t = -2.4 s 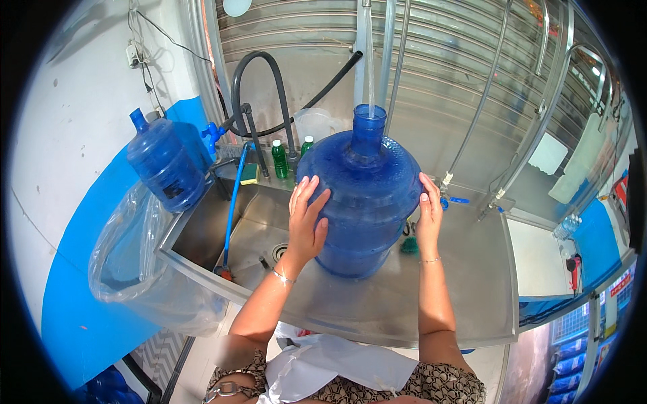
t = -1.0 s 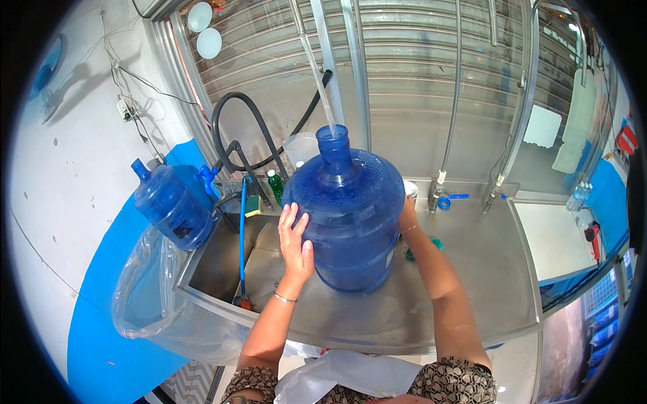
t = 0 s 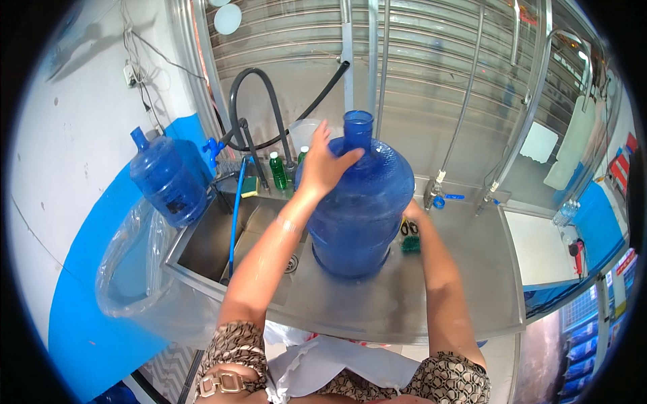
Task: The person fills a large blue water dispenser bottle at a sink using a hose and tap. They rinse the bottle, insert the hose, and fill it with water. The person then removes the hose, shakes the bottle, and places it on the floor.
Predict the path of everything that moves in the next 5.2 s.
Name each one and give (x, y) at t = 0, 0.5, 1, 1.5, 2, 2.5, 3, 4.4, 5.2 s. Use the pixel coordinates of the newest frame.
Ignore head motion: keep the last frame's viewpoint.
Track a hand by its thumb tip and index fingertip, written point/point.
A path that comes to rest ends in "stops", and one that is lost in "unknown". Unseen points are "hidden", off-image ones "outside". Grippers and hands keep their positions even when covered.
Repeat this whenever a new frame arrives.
large blue water bottle with white label: (354, 205) (288, 230) (302, 248) (286, 226) (297, 223) (252, 205) (270, 238) (293, 223) (226, 182)
left hand: (358, 155)/(324, 122) (197, 204)/(204, 190) (227, 237)/(250, 232) (253, 241)/(274, 245) (281, 250)/(300, 257) (253, 221)/(258, 218) (233, 218)/(241, 211) (240, 250)/(260, 248) (204, 235)/(219, 231)
right hand: (393, 205)/(391, 197) (389, 252)/(377, 250) (391, 261)/(391, 246) (301, 213)/(326, 177) (268, 208)/(280, 157) (255, 239)/(254, 184) (302, 203)/(307, 179) (333, 189)/(348, 173) (249, 152)/(264, 121)

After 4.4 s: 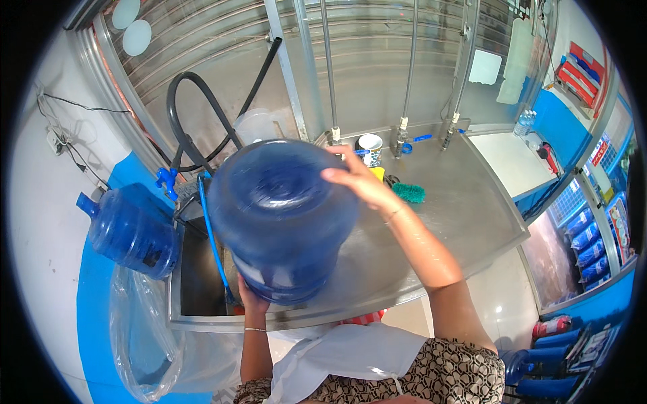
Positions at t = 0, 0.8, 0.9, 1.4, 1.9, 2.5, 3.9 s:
large blue water bottle with white label: (283, 222) (199, 208) (215, 216) (229, 223) (212, 217) (213, 212) (305, 226)
left hand: (237, 273)/(255, 261) (195, 275)/(207, 263) (208, 279)/(221, 266) (211, 279)/(225, 265) (216, 282)/(229, 268) (213, 283)/(224, 267) (328, 293)/(313, 243)
right hand: (322, 171)/(325, 149) (223, 164)/(222, 124) (230, 167)/(231, 130) (233, 162)/(236, 128) (213, 153)/(217, 127) (230, 136)/(225, 115) (360, 219)/(353, 234)

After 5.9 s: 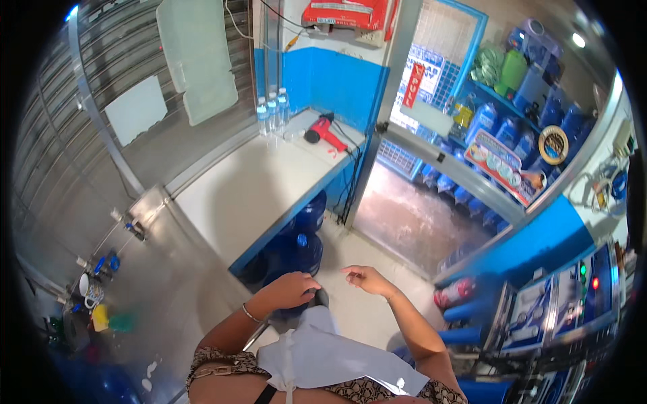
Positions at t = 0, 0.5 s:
left hand: (313, 293)/(318, 285) (340, 154)/(341, 152)
right hand: (352, 277)/(342, 269) (350, 162)/(346, 151)

